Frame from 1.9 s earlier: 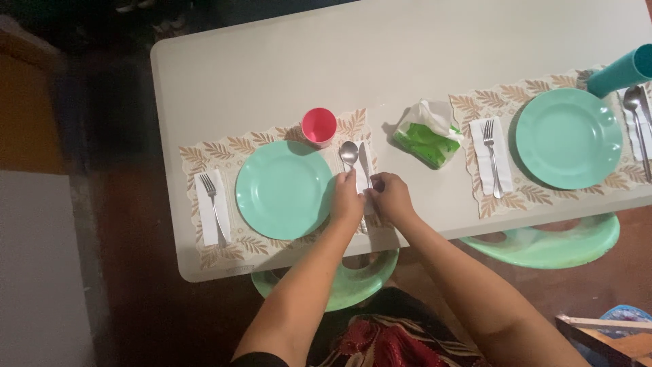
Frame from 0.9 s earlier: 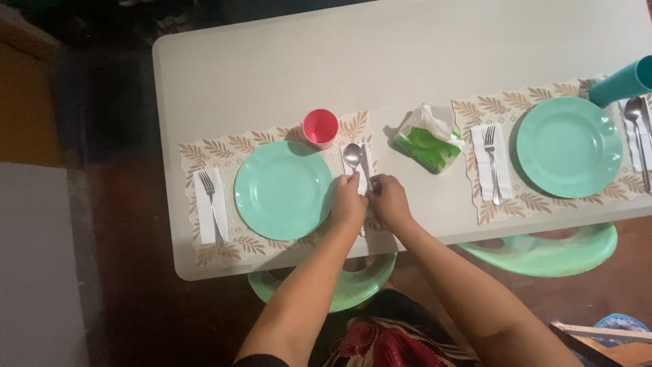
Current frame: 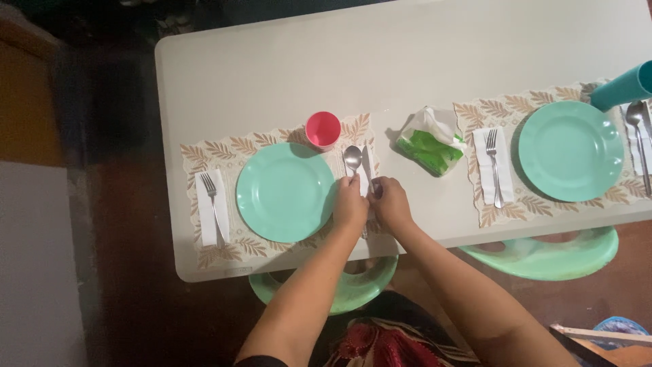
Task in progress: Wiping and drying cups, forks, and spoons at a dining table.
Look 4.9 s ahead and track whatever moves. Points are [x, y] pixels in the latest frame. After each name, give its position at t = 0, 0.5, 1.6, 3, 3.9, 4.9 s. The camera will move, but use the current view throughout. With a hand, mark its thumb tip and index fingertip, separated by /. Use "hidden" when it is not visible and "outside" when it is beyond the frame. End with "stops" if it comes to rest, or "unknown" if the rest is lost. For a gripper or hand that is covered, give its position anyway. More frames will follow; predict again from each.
green tissue pack: [431, 145] [431, 145] [431, 145] [441, 158] [423, 163] [436, 155]
white wiping tissue: hidden hidden [442, 128] [407, 75] [506, 86] [485, 58]
metal spoon: [354, 171] [354, 172] [371, 155] stops
left hand: [362, 197]/[357, 174] [362, 197]/[357, 173] [392, 187]/[390, 165] [433, 167]/[424, 158] [428, 166]/[416, 168] [441, 181]/[428, 143]
right hand: [370, 193]/[375, 184] [370, 194]/[375, 182] [454, 127]/[461, 125] [405, 104]/[391, 89] [473, 99]/[485, 81] [459, 90]/[453, 83]

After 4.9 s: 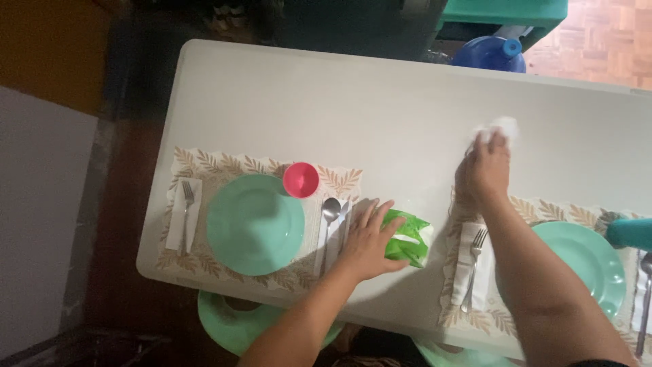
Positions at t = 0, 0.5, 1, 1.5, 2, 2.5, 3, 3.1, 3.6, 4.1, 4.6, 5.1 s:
green tissue pack: [404, 239] [404, 246] [409, 260] [424, 296] [433, 353] outside hidden hidden hidden outside outside outside
white wiping tissue: [499, 133] [500, 115] [406, 192] [440, 165] [409, 217] [618, 342] outside outside outside outside outside outside
left hand: [405, 265]/[404, 218] [382, 267]/[405, 217] [380, 265]/[398, 223] [388, 287]/[406, 241] [379, 309]/[408, 263] outside/[639, 343] outside outside outside outside outside outside
right hand: [462, 159]/[458, 148] [450, 155]/[453, 133] [412, 216]/[406, 201] [411, 204]/[411, 187] [426, 253]/[416, 241] [620, 342]/[612, 325] outside outside outside outside outside outside

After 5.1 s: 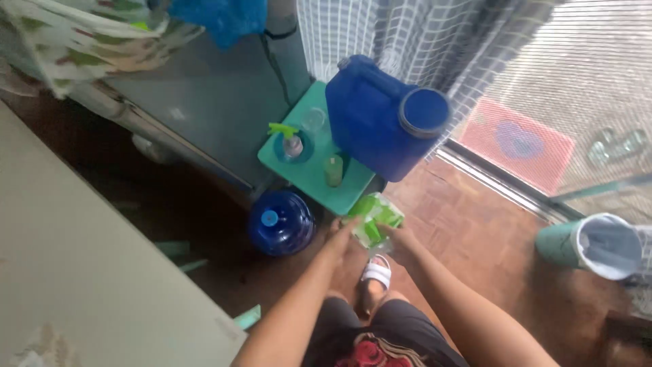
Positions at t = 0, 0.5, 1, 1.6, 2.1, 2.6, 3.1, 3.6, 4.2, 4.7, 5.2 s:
green tissue pack: [374, 219] [366, 173] [356, 157] [330, 170] stops
white wiping tissue: [394, 277] [386, 215] [382, 179] [424, 174] [467, 170] [509, 166] [550, 163] hidden hidden hidden hidden
slim green-capped bottle: [333, 170] [345, 153] [338, 143] [291, 111] stops
left hand: [359, 220]/[348, 213] [353, 155]/[334, 136] [348, 142]/[335, 124] [418, 167]/[423, 160] [557, 148]/[546, 152] [570, 156]/[585, 161] [550, 141]/[545, 137] [527, 159]/[516, 146] outside outside outside
right hand: [377, 222]/[381, 208] [372, 182]/[372, 177] [364, 172]/[372, 171] [426, 172]/[426, 164] [580, 148]/[565, 140] [580, 165]/[570, 159] [589, 153]/[567, 159] [542, 149]/[517, 144] outside outside outside

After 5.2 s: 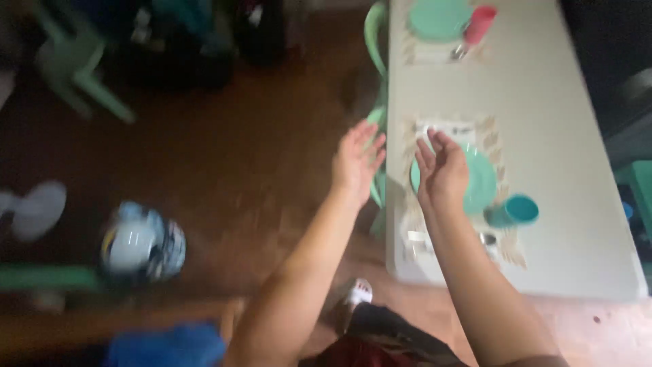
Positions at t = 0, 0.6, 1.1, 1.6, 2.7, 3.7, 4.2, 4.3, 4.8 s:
leaf-patterned placemat: [456, 186] [456, 186] [456, 186] [456, 186] [530, 195] [549, 188] [543, 175] stops
left hand: [353, 131]/[368, 122] [415, 19]/[428, 26] [503, 30]/[512, 43] [556, 88]/[560, 100] [577, 113]/[585, 107] [585, 109]/[587, 107] [548, 95]/[559, 91] [530, 85]/[541, 84] [502, 13]/[504, 13]
right hand: [453, 142]/[441, 132] [477, 47]/[474, 42] [525, 80]/[527, 76] [551, 113]/[558, 109] [609, 266]/[620, 274] [646, 262]/[647, 266] [651, 271]/outside [648, 232]/outside [513, 105]/[515, 106]

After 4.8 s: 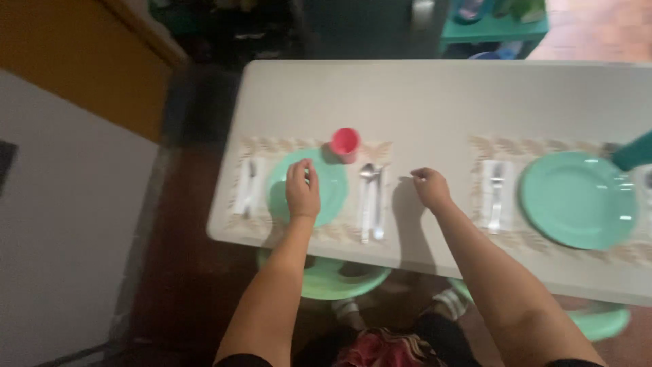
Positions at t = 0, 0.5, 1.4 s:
leaf-patterned placemat: [309, 191] [309, 191] [303, 177]
left hand: [313, 168]/[310, 163] [226, 171]/[226, 161] [231, 128]/[232, 124]
right hand: [414, 178]/[412, 173] [391, 179]/[390, 177] [369, 131]/[379, 127]

